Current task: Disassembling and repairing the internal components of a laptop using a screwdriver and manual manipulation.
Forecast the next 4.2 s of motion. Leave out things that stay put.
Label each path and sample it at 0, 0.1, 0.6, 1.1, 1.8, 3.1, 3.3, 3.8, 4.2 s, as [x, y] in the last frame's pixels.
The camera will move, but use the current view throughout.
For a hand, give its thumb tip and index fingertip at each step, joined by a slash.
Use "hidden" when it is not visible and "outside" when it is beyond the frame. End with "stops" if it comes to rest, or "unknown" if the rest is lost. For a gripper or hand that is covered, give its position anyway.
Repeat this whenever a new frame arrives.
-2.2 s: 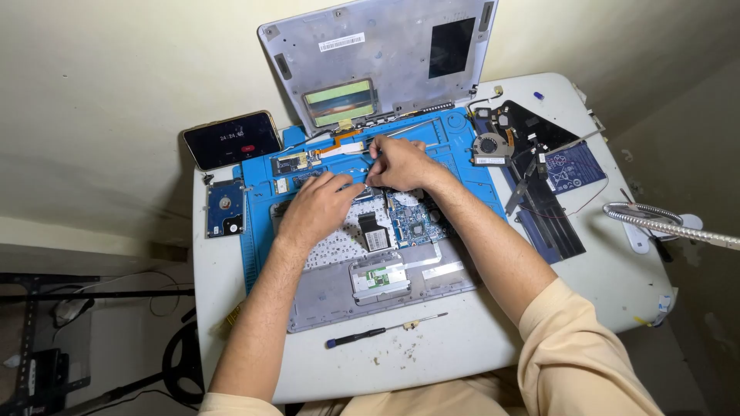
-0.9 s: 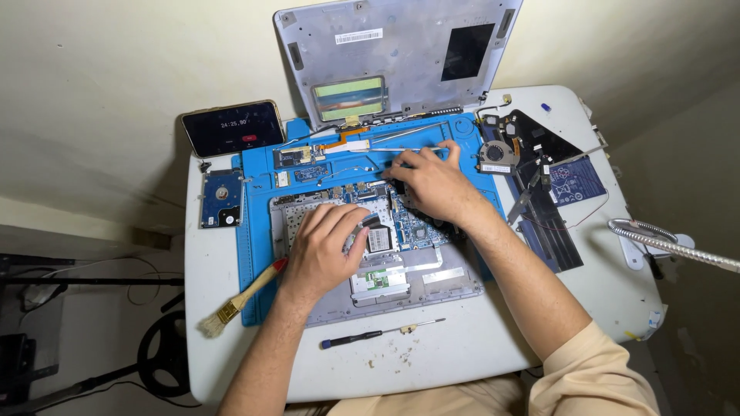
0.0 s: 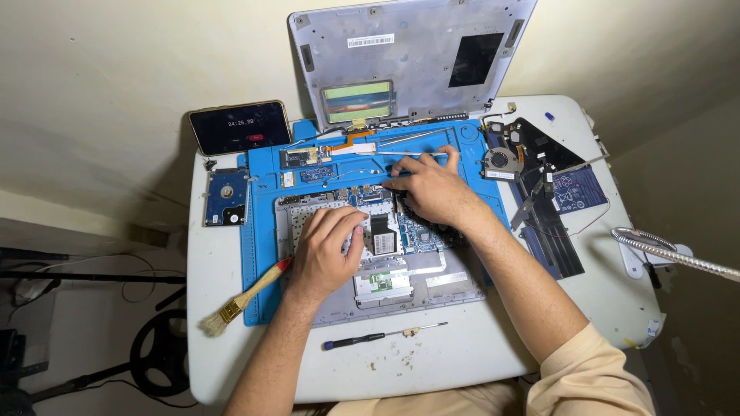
black ribbon cable with white label: [383, 237] [383, 237] [383, 237] [383, 237] [383, 237] [384, 273] [387, 291] [389, 290] [390, 284]
left hand: [360, 227]/[368, 217] [358, 227]/[369, 218] [358, 227]/[367, 221] [357, 226]/[366, 221] [351, 227]/[364, 221] [359, 269]/[390, 241] [359, 275]/[392, 261] [363, 272]/[391, 263] [364, 267]/[392, 263]
right hand: [409, 195]/[391, 189] [408, 194]/[391, 189] [403, 198]/[386, 189] [398, 198]/[378, 179] [401, 194]/[378, 190] [429, 260]/[425, 240] [454, 234]/[439, 214] [435, 224]/[410, 206] [434, 221]/[412, 207]

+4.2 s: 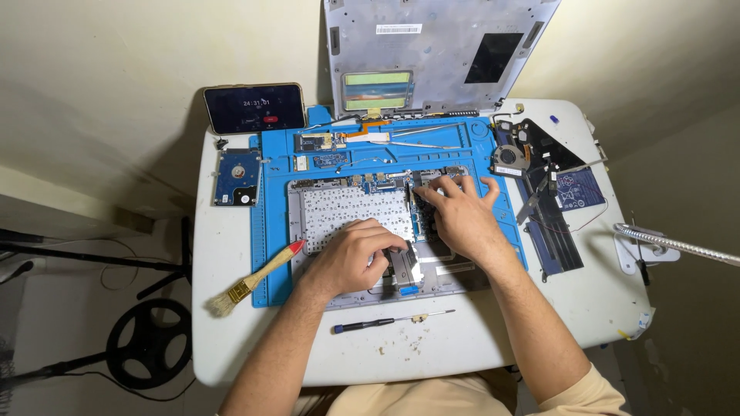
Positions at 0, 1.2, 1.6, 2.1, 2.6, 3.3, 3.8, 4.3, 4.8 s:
black ribbon cable with white label: [404, 269] [398, 226] stops
left hand: [378, 251]/[406, 249] [360, 210]/[369, 184] [342, 193]/[347, 173] [364, 188]/[367, 172] [370, 191]/[371, 172] [370, 192]/[370, 174] [370, 191]/[369, 174] [369, 192]/[367, 174] [371, 193]/[365, 165]
right hand: [444, 211]/[423, 197] [438, 211]/[419, 191] [449, 208]/[439, 185] [479, 247]/[485, 213] [471, 238]/[482, 210] [475, 238]/[481, 220] stops

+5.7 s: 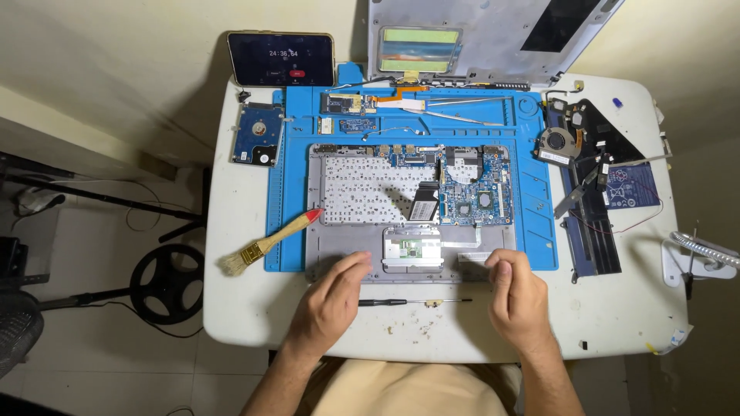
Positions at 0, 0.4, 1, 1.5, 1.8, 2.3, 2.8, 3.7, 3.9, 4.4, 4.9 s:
blue-capped precision screwdriver: [399, 302] [399, 302] [399, 302] [399, 302] [399, 302] [399, 302] [401, 297] [421, 305] [424, 306] [419, 314] [385, 309]
wooden paintbrush with red tip: [268, 243] [268, 243] [285, 231] [284, 228] [292, 217] [312, 223] stops
left hand: [362, 272]/[367, 266] [371, 262]/[361, 249] [298, 237]/[286, 218] [288, 231]/[282, 217] [291, 215]/[277, 205] [369, 309]/[361, 292] [378, 304]/[376, 295] [411, 314]/[414, 307] [414, 316]/[417, 310] [396, 325]/[402, 322] [345, 322]/[357, 321]
right hand: [508, 266]/[493, 263] [489, 263]/[489, 256] [542, 257]/[555, 250] [536, 257]/[548, 253] [524, 262]/[533, 260] [433, 316]/[436, 299] [439, 308]/[440, 291] [459, 304]/[456, 301] [459, 306]/[456, 299] [469, 295]/[466, 296] [477, 284]/[474, 287]

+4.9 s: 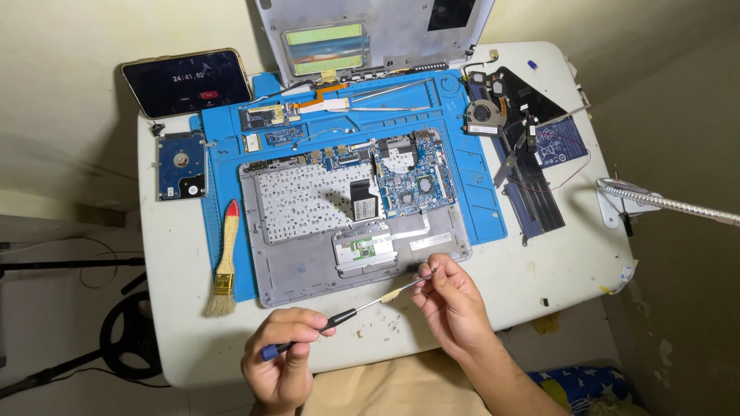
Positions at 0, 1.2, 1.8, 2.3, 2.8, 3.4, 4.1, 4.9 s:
blue-capped precision screwdriver: [347, 315] [350, 256] [446, 83] [448, 76] [447, 78] [443, 90] [447, 189] [444, 180]
left hand: [298, 342]/[314, 337] [303, 290]/[320, 280] [466, 56]/[452, 75] [465, 51]/[455, 66] [465, 53]/[453, 69] [448, 82]/[454, 76] [451, 224]/[471, 214] [466, 205]/[465, 206]
right hand: [435, 268]/[432, 272] [483, 211]/[461, 199] [428, 126]/[430, 118] [426, 122]/[427, 118] [426, 122]/[427, 117] [443, 142]/[444, 134] [457, 148]/[457, 132] [448, 156]/[444, 154]

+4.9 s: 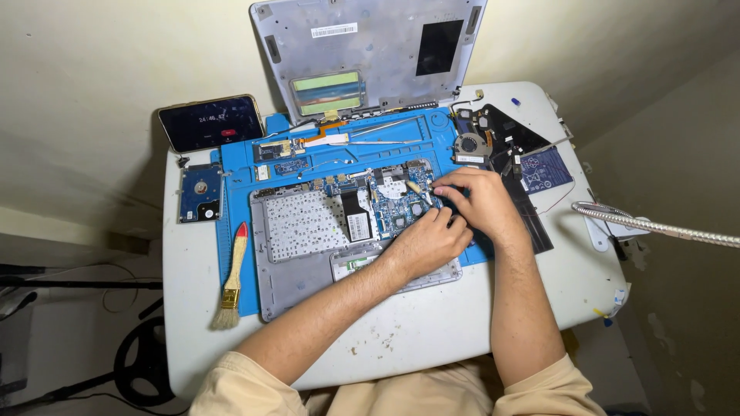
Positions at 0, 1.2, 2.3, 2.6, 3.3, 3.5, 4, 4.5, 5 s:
blue-capped precision screwdriver: [437, 209] [419, 118] [427, 116] [428, 119] [421, 117] [428, 116] [434, 119] [432, 120] [432, 139]
left hand: [458, 232]/[457, 232] [424, 105]/[426, 100] [433, 99]/[435, 99] [429, 102]/[434, 101] [421, 94]/[424, 93] [435, 98]/[430, 94] [443, 104]/[433, 100] [443, 107]/[434, 102] [439, 118]/[434, 120]
right hand: [436, 186]/[433, 184] [414, 192]/[416, 186] [432, 165]/[421, 159] [428, 168]/[420, 162] [420, 168]/[424, 166] [426, 161]/[425, 157] stops

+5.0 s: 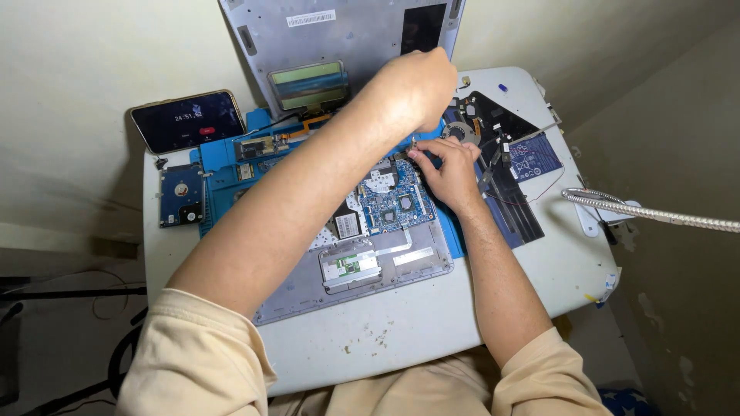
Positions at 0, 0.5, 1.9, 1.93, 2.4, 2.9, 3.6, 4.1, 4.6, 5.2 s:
blue-capped precision screwdriver: [417, 129] [426, 128] [413, 125] [413, 125] [420, 128] [421, 128] [415, 128] [341, 99] [323, 163] [320, 165]
left hand: [424, 108]/[418, 110] [416, 112]/[428, 117] [403, 109]/[405, 111] [405, 113]/[407, 111] [423, 111]/[425, 111] [416, 113]/[429, 106] [415, 111]/[410, 113] [311, 130]/[324, 109] [325, 188]/[316, 180] [323, 192]/[316, 183]
right hand: [410, 153]/[411, 150] [419, 170]/[419, 167] stops

